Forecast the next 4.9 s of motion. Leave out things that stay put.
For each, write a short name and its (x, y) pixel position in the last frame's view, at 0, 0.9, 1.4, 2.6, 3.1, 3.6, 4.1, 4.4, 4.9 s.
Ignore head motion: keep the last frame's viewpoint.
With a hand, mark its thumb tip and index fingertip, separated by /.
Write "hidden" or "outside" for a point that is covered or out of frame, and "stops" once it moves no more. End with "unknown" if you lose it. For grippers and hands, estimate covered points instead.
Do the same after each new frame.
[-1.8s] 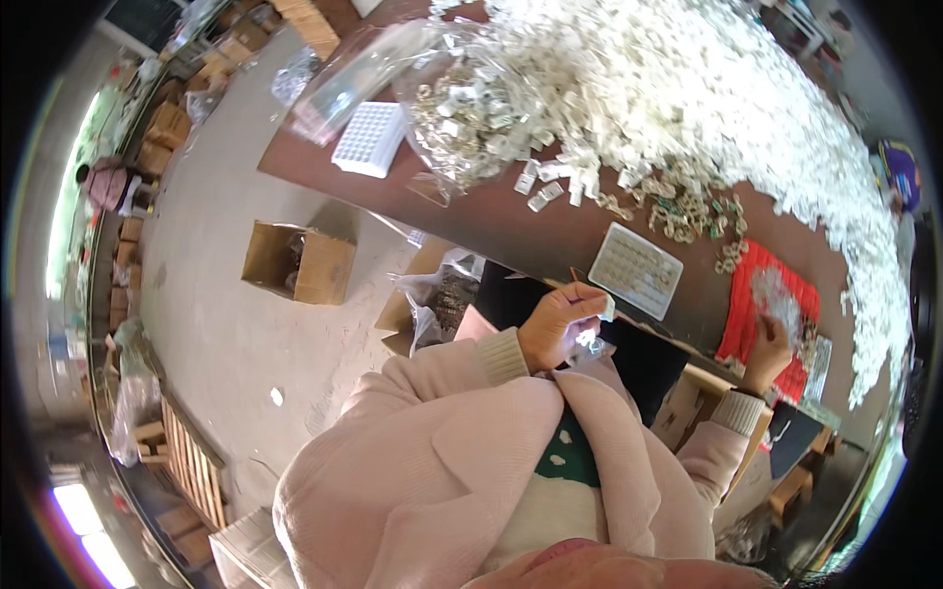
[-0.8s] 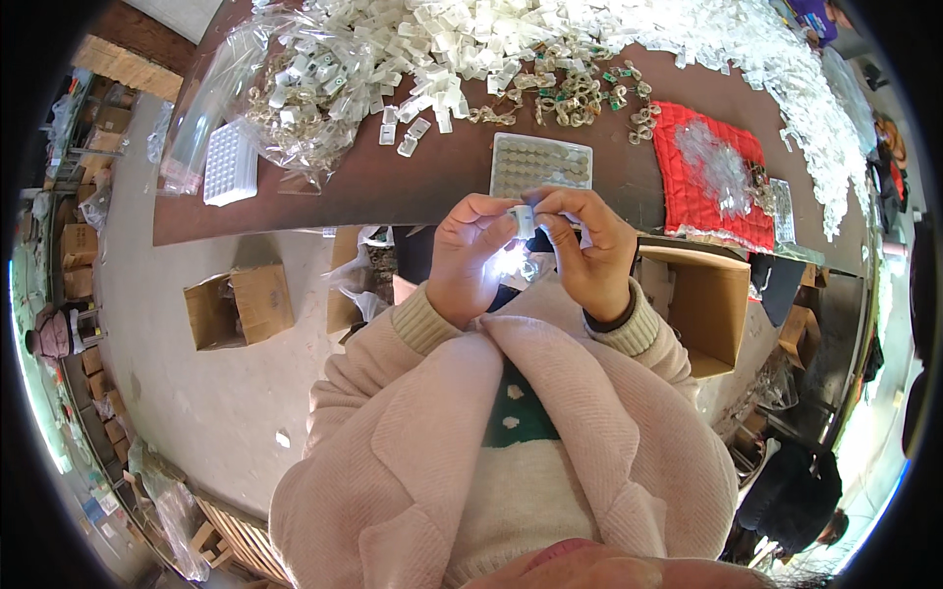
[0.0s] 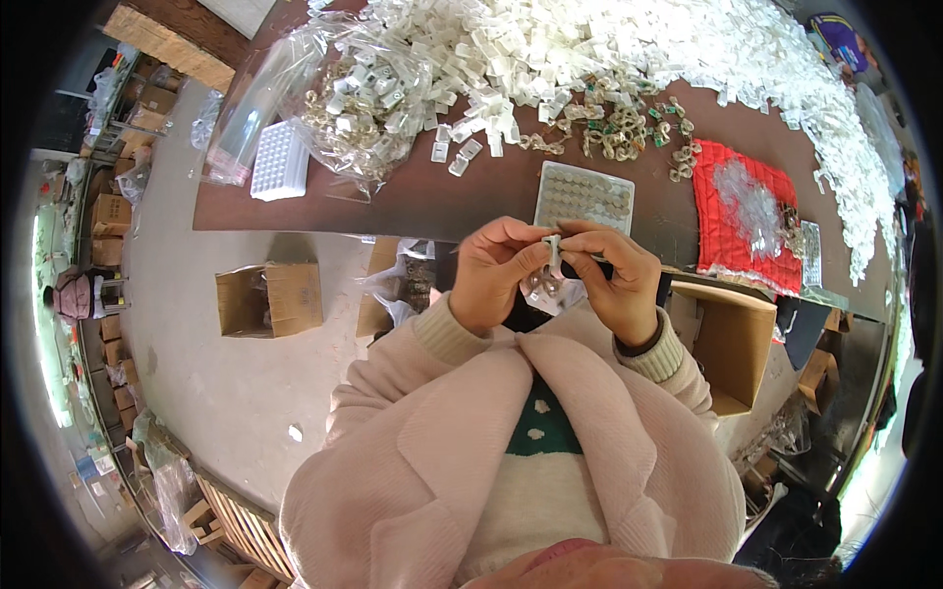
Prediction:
white hinged plastic battery case: (464, 158) (464, 158) (464, 158) (464, 158) (511, 185) (538, 204) (535, 212) (530, 209) (529, 207)
coiled LED wire with green circuit board: hidden hidden (589, 183) (574, 236) (569, 229) (596, 241) (584, 248) (580, 249) (573, 253)
left hand: (539, 249)/(540, 234) (540, 135)/(541, 132) (562, 203)/(563, 194) (488, 197)/(482, 182) (500, 204)/(489, 189) (533, 233)/(526, 215) (528, 245)/(518, 227) (526, 241)/(517, 221) (521, 238)/(511, 218)
right hand: (573, 251)/(570, 235) (609, 232)/(610, 212) (611, 175)/(603, 155) (574, 242)/(574, 227) (576, 239)/(572, 224) (577, 230)/(577, 215) (561, 244)/(560, 226) (555, 247)/(550, 226) (545, 254)/(543, 232)

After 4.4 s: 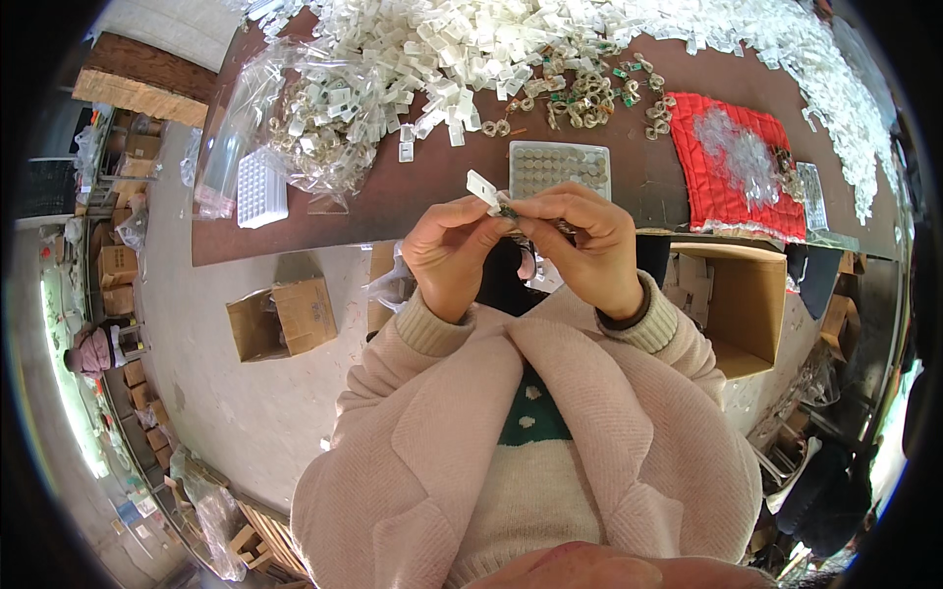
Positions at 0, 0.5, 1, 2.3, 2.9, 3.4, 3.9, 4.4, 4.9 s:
white hinged plastic battery case: (488, 194) (488, 191) (488, 189) (518, 194) (527, 190) (523, 197) (508, 195) (513, 197) (518, 198)
coiled LED wire with green circuit board: (553, 225) (546, 231) (546, 223) (539, 247) (537, 244) (539, 261) (526, 255) (528, 257) (533, 258)
left hand: (498, 226)/(482, 208) (493, 224)/(476, 206) (493, 222)/(476, 204) (502, 221)/(504, 205) (520, 223)/(521, 205) (517, 220)/(523, 208) (495, 213)/(505, 203) (500, 216)/(507, 205) (501, 221)/(512, 211)
right hand: (526, 228)/(515, 208) (517, 237)/(510, 215) (521, 229)/(524, 204) (601, 186)/(601, 177) (550, 228)/(543, 210) (548, 223)/(542, 209) (575, 197)/(572, 182) (573, 202)/(569, 188) (539, 231)/(538, 216)

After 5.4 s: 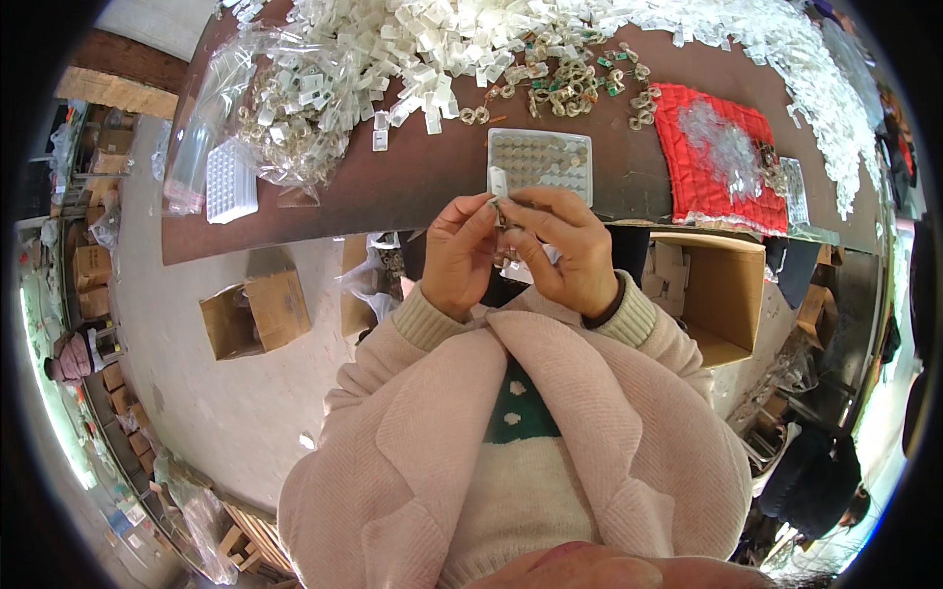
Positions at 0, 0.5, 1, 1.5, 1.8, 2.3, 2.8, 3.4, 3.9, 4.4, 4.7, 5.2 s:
white hinged plastic battery case: (498, 193) (500, 210) (491, 211) (512, 214) (517, 212) (522, 216) (548, 217) (529, 218) (326, 151) hidden hidden hidden
coiled LED wire with green circuit board: (505, 253) (501, 253) (495, 241) (506, 244) (512, 246) (517, 244) (542, 245) (524, 246) hidden hidden hidden hidden
coiled LED wire with green circuit board: (474, 115) (474, 115) (474, 115) (474, 115) (474, 115) (474, 115) (474, 115) (474, 115) (474, 115) (500, 93) (500, 85) (542, 210)
left hand: (478, 211)/(486, 197) (476, 213)/(493, 196) (472, 206)/(506, 190) (486, 209)/(511, 197) (500, 211)/(513, 201) (505, 206)/(513, 207) (525, 218)/(533, 199) (509, 219)/(511, 202) (371, 128)/(359, 115) (494, 100)/(481, 96) (497, 99)/(497, 89) (520, 215)/(532, 193)
right hand: (516, 229)/(515, 196) (517, 222)/(515, 201) (507, 226)/(501, 213) (525, 237)/(529, 220) (550, 230)/(544, 212) (694, 166)/(695, 156) (607, 200)/(608, 189) (552, 218)/(548, 207) (557, 207)/(560, 179) (567, 204)/(570, 179) (574, 197)/(578, 169) (542, 215)/(556, 195)

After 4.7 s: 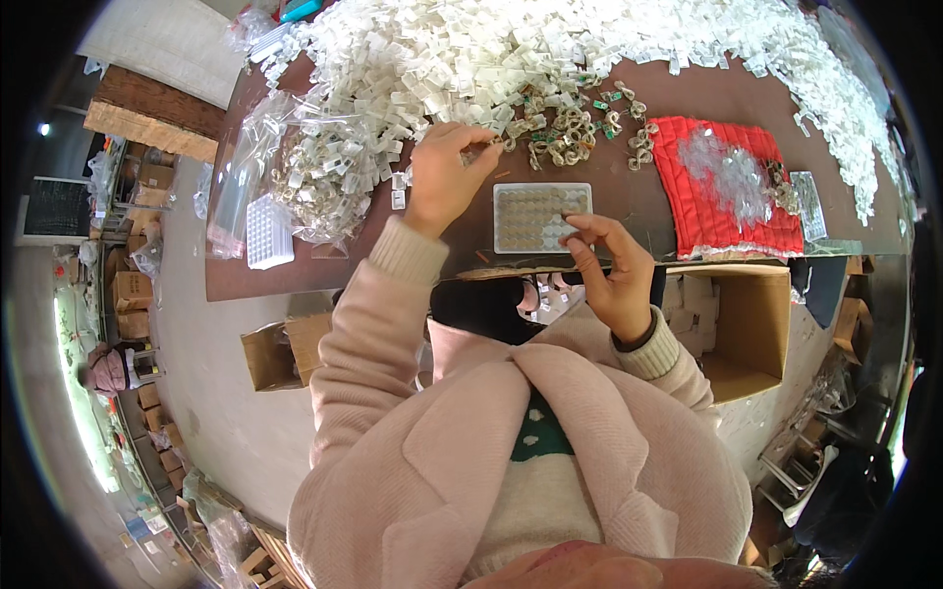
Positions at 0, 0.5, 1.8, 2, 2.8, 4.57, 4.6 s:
white hinged plastic battery case: (399, 190) (399, 190) (399, 190) (399, 190) (425, 218) (471, 252) (472, 253)
coiled LED wire with green circuit board: (500, 143) (534, 262) (510, 266) (504, 265) (550, 255) (536, 275) (538, 274)
left hand: (498, 155)/(498, 146) (514, 267)/(525, 246) (493, 274)/(468, 226) (487, 265)/(463, 223) (417, 227)/(414, 218) (487, 274)/(464, 261) (487, 275)/(464, 264)
right hand: (571, 245)/(572, 218) (535, 266)/(543, 248) (524, 278)/(519, 261) (530, 272)/(516, 261) (544, 252)/(536, 237) (505, 282)/(503, 260) (505, 282)/(503, 260)

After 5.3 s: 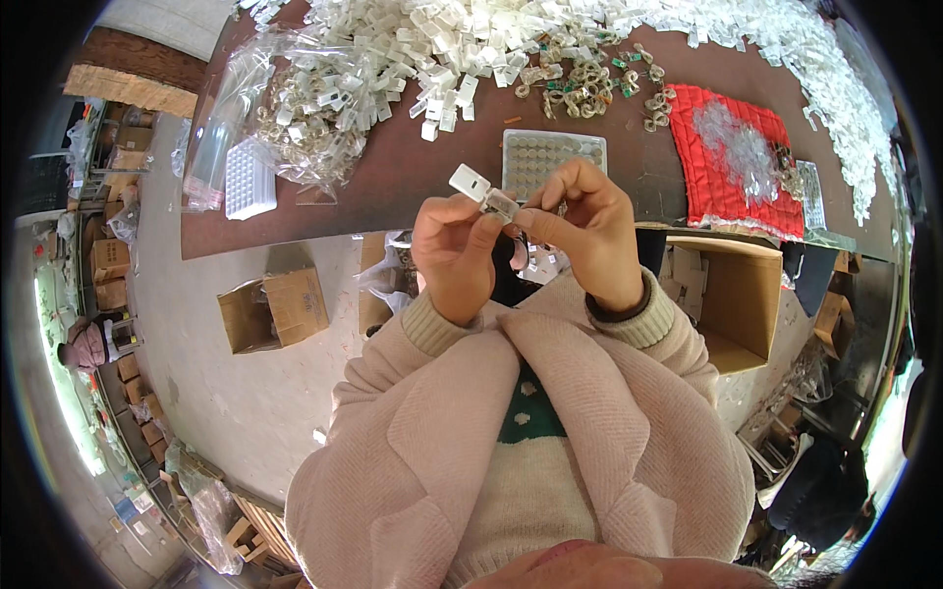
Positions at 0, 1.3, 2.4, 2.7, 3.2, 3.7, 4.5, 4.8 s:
white hinged plastic battery case: (483, 193) (490, 181) (503, 182) (504, 181) (502, 179) (512, 204) (500, 183) (509, 182)
coiled LED wire with green circuit board: (536, 236) (523, 233) (525, 238) (528, 238) (524, 233) (526, 252) (519, 243) (526, 243)
left hand: (489, 221)/(471, 208) (480, 204)/(482, 192) (494, 201)/(495, 191) (495, 203)/(498, 188) (499, 205)/(501, 190) (501, 206)/(510, 202) (486, 200)/(494, 191) (498, 199)/(504, 192)
right hand: (521, 217)/(542, 206) (580, 179)/(578, 165) (575, 171)/(563, 156) (567, 170)/(558, 157) (534, 204)/(525, 187) (535, 211)/(525, 191) (568, 189)/(557, 173) (555, 195)/(552, 184)

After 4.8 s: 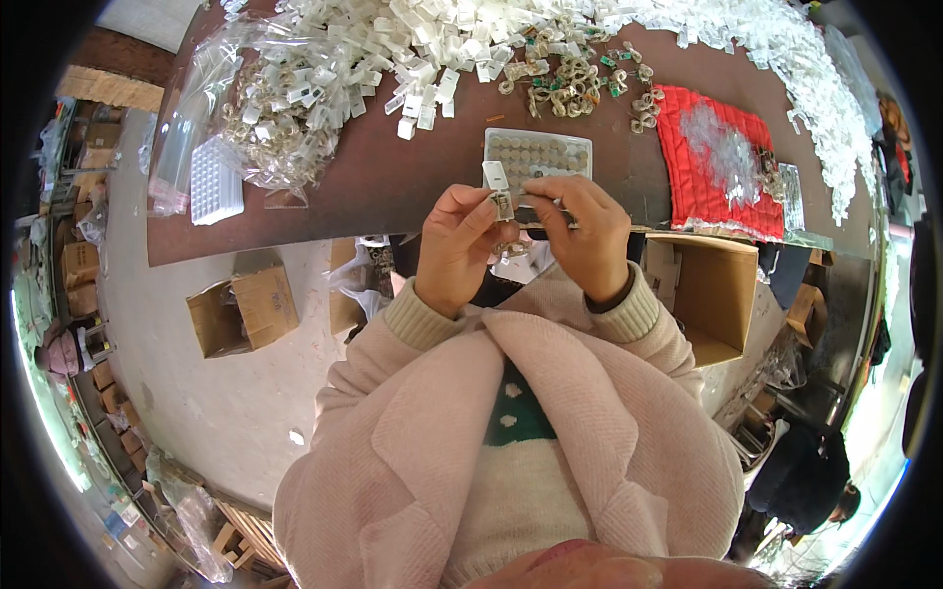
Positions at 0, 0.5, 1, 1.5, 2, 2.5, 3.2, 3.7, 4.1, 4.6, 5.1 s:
white hinged plastic battery case: (498, 190) (497, 193) (509, 209) (495, 213) (492, 215) (501, 209) (530, 222) (545, 227) (529, 227) (514, 223) (511, 218)
coiled LED wire with green circuit board: (510, 249) (507, 256) (502, 268) (498, 258) (500, 253) (499, 253) (530, 260) (539, 263) (528, 260) (515, 264) (513, 258)
left hand: (481, 204)/(487, 196) (478, 210)/(486, 201) (486, 218)/(496, 208) (467, 204)/(495, 185) (466, 212)/(488, 199) (480, 203)/(506, 187) (513, 211)/(531, 215) (518, 225)/(527, 204) (505, 222)/(513, 207) (491, 220)/(504, 207) (484, 211)/(496, 204)
right hand: (540, 199)/(538, 188) (520, 224)/(511, 206) (518, 198)/(509, 185) (511, 232)/(506, 218) (507, 224)/(502, 213) (518, 241)/(523, 219) (696, 171)/(701, 164) (585, 220)/(585, 214) (549, 226)/(548, 218) (532, 237)/(536, 218) (524, 241)/(527, 216)

